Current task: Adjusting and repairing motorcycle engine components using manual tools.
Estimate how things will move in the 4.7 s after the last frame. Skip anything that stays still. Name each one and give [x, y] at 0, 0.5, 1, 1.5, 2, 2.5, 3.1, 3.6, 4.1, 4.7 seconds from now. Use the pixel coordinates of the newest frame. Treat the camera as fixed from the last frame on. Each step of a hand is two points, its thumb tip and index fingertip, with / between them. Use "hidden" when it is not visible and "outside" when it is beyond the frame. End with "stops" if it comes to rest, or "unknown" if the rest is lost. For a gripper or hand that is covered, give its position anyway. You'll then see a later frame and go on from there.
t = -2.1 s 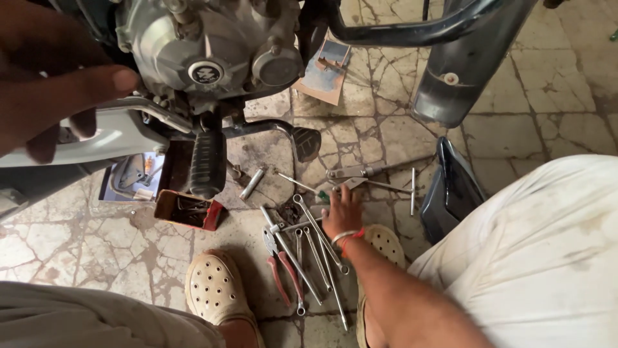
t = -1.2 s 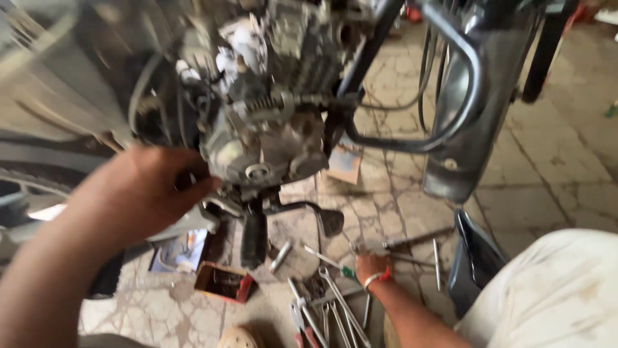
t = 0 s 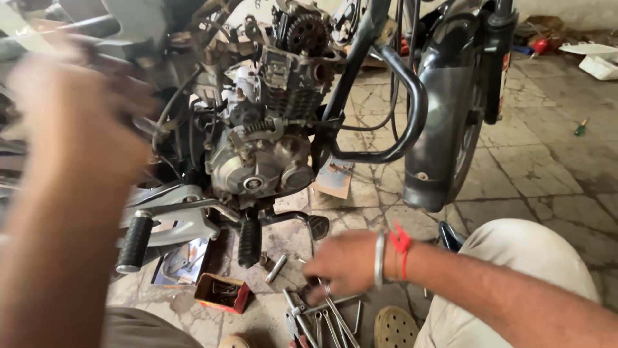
steel ring spanner: hidden [304, 153] [268, 112] [299, 128] [265, 123] [266, 111] [263, 136] [263, 131] [290, 45] [295, 132]
left hand: [113, 56]/[119, 59] [284, 129]/[268, 122] [247, 104]/[233, 69] [277, 124]/[276, 102] [259, 131]/[247, 115] [266, 112]/[256, 99] [264, 110]/[257, 104] [255, 106]/[254, 105] [254, 104]/[260, 98] [271, 105]/[271, 99]
right hand: [310, 296]/[323, 275] [315, 134]/[301, 149] [292, 149]/[291, 132] [299, 137]/[288, 135] [272, 150]/[269, 153] [256, 156]/[263, 151] [259, 159]/[259, 161] [256, 157]/[253, 161] [320, 69]/[320, 87] [320, 122]/[317, 133]

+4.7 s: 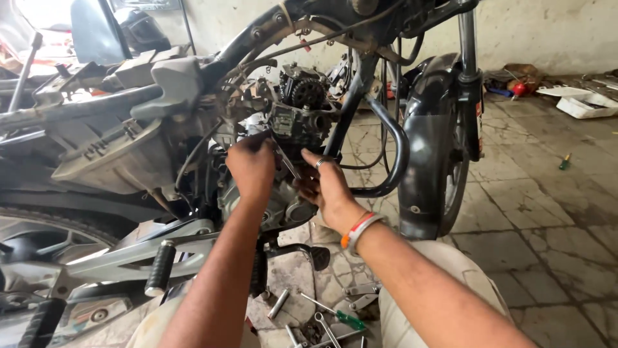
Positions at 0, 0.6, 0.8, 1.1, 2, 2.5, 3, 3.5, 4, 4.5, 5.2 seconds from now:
steel ring spanner: [287, 162] [282, 148] [293, 153] [303, 166] [308, 179] [307, 180] [309, 182] [311, 183] [312, 185] [312, 188] [298, 240]
left hand: [267, 141]/[267, 136] [257, 134]/[253, 132] [258, 137]/[254, 135] [259, 134]/[256, 131] [259, 129]/[255, 134] [261, 128]/[254, 127] [262, 128]/[256, 131] [260, 130]/[255, 131] [262, 130]/[256, 132] stops
right hand: [307, 153]/[306, 163] [284, 161]/[296, 158] [294, 166]/[299, 158] [310, 180]/[304, 161] [303, 178]/[308, 176] [303, 179]/[309, 176] [305, 180]/[311, 179] [306, 181]/[313, 180] [307, 181]/[313, 181] [308, 187]/[313, 183] [292, 231]/[293, 230]

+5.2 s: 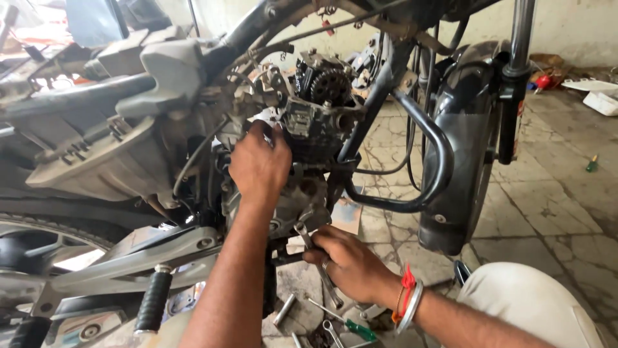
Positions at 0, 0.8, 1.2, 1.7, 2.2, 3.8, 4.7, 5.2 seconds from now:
steel ring spanner: [318, 263] [320, 260] [319, 262] [320, 262] [305, 309] hidden hidden hidden
left hand: [277, 126]/[268, 132] [272, 149]/[262, 136] [269, 151]/[263, 135] [273, 142]/[261, 127] [306, 226]/[293, 214] outside/[290, 332] [302, 323]/[302, 312] [318, 271]/[306, 268]
right hand: [311, 253]/[312, 251] [323, 254]/[321, 250] [316, 256]/[319, 252] [326, 258]/[318, 255] [315, 315]/[309, 301] [303, 339]/[310, 347] unknown

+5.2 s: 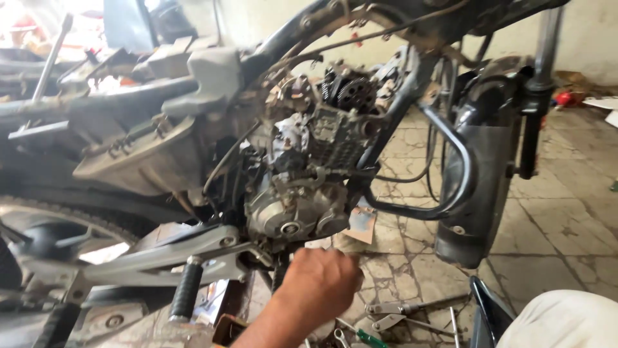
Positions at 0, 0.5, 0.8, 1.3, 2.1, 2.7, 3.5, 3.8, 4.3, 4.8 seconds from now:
red-handled pliers: hidden [380, 330] [447, 209] [427, 164] [424, 164] [427, 163] [441, 158] [444, 140] [444, 145] [444, 130]
left hand: [355, 278]/[343, 275] [372, 169]/[353, 184] [404, 165]/[413, 184] [397, 135]/[423, 146] [430, 130]/[427, 150] [437, 145]/[437, 158] [415, 129]/[427, 145] [407, 160]/[390, 151] [462, 158]/[443, 133] [456, 127]/[442, 121]

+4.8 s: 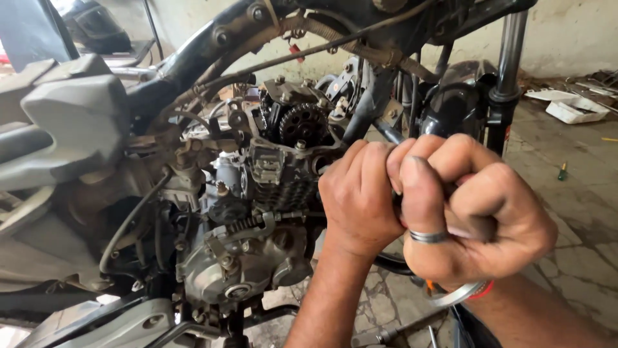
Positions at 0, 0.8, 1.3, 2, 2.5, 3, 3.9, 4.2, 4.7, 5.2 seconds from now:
red-handled pliers: [398, 193] [404, 219] [359, 210] [360, 221] [374, 220] [362, 213] [376, 220] [366, 215] [367, 203] [364, 209]
left hand: [416, 169]/[397, 160] [400, 198]/[402, 165] [328, 185]/[351, 180] [341, 157]/[346, 201] [373, 156]/[354, 193] [330, 155]/[354, 186] [344, 165]/[368, 194] [366, 172]/[400, 192] [379, 167]/[378, 198] [369, 171]/[374, 201]
right hand: [412, 169]/[451, 221] [433, 243]/[424, 152] [405, 246]/[405, 188] [403, 234]/[408, 199] [407, 247]/[411, 201] [401, 243]/[404, 208] [378, 257]/[383, 250] [377, 261]/[404, 253] [393, 268]/[404, 266] [393, 271]/[414, 254]

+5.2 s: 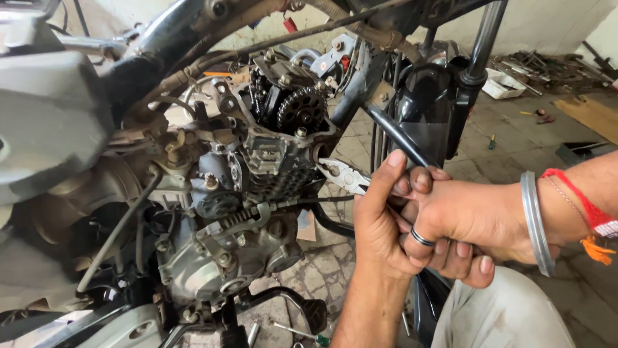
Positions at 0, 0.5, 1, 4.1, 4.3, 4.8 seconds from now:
red-handled pliers: [386, 195] [372, 202] [374, 203] hidden hidden hidden
left hand: [391, 154]/[397, 187] [360, 154]/[367, 191] [359, 152]/[365, 191] [243, 241]/[240, 250] [263, 259]/[258, 262] [265, 281]/[259, 280]
right hand: [420, 258]/[441, 240] [404, 252]/[429, 244] [417, 260]/[440, 242] unknown

